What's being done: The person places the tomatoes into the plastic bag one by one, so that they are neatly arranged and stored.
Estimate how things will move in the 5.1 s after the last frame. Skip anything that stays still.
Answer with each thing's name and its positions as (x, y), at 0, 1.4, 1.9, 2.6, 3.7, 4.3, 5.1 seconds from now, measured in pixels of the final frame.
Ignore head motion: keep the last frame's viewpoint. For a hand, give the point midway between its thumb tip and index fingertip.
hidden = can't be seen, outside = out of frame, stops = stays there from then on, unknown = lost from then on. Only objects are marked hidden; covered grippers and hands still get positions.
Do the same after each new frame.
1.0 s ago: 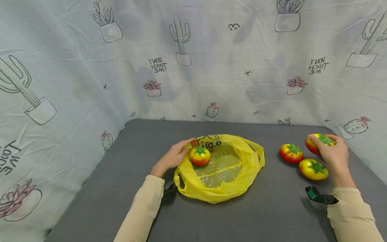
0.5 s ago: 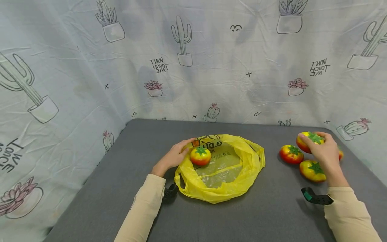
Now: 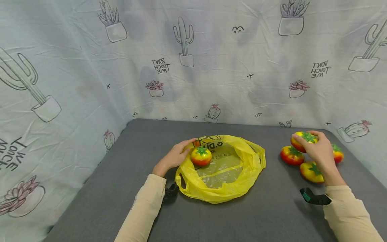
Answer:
red and yellow tomato: (305, 141) (287, 141) (282, 143) (276, 145) (267, 147) (258, 149) (246, 151)
right hand: (305, 135) (284, 134) (279, 136) (272, 139) (262, 141) (253, 144) (240, 147)

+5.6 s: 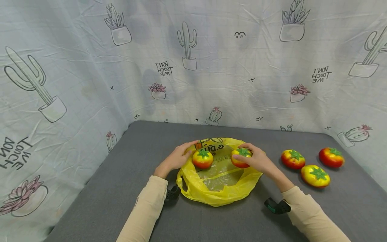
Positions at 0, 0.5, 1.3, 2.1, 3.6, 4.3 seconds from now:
red and yellow tomato: (242, 157) (236, 161) (226, 167) (217, 171) (212, 174) (213, 176)
right hand: (235, 152) (230, 155) (220, 161) (211, 164) (205, 168) (208, 166)

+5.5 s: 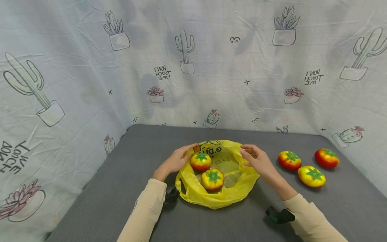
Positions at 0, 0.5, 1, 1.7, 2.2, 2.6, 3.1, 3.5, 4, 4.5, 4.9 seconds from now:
right hand: (240, 150) (259, 147) (273, 146) (292, 147) (301, 148) (309, 150) (316, 152) (317, 157) (316, 164) (312, 168) (311, 171)

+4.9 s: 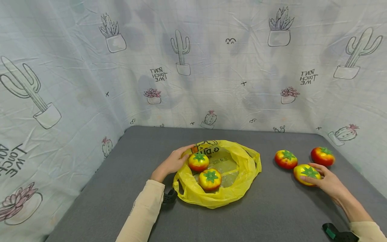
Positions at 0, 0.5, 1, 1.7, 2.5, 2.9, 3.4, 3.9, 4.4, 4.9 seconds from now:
mostly yellow tomato: (307, 175) (307, 175) (308, 174) (311, 168) (300, 161) (294, 160) (287, 158) (279, 157) (273, 156) (268, 155)
right hand: (307, 170) (308, 170) (310, 171) (314, 165) (303, 159) (297, 158) (288, 156) (280, 155) (273, 154) (267, 153)

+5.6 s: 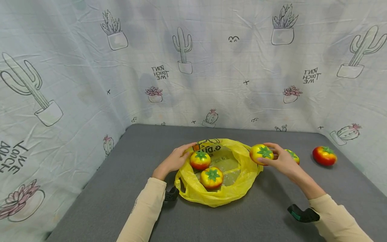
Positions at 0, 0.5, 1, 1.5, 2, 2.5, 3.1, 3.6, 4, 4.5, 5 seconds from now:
mostly yellow tomato: (261, 154) (255, 155) (250, 155) (247, 156) (243, 155) (239, 155) (234, 156) (232, 156) (230, 156) (227, 157) (223, 157)
right hand: (260, 152) (254, 152) (249, 153) (246, 153) (242, 152) (238, 152) (233, 152) (230, 154) (228, 154) (224, 154) (221, 154)

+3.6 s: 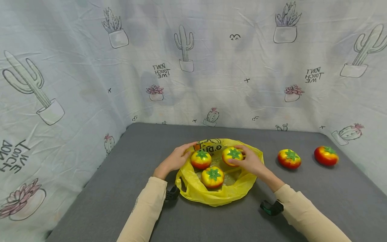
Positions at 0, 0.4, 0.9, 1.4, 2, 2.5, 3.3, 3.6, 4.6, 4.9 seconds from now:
mostly yellow tomato: (232, 156) (231, 156) (227, 157) (223, 157) stops
right hand: (230, 154) (228, 153) (225, 154) (222, 154) (219, 154) (219, 154) (233, 143) (246, 138) (274, 137) (281, 137)

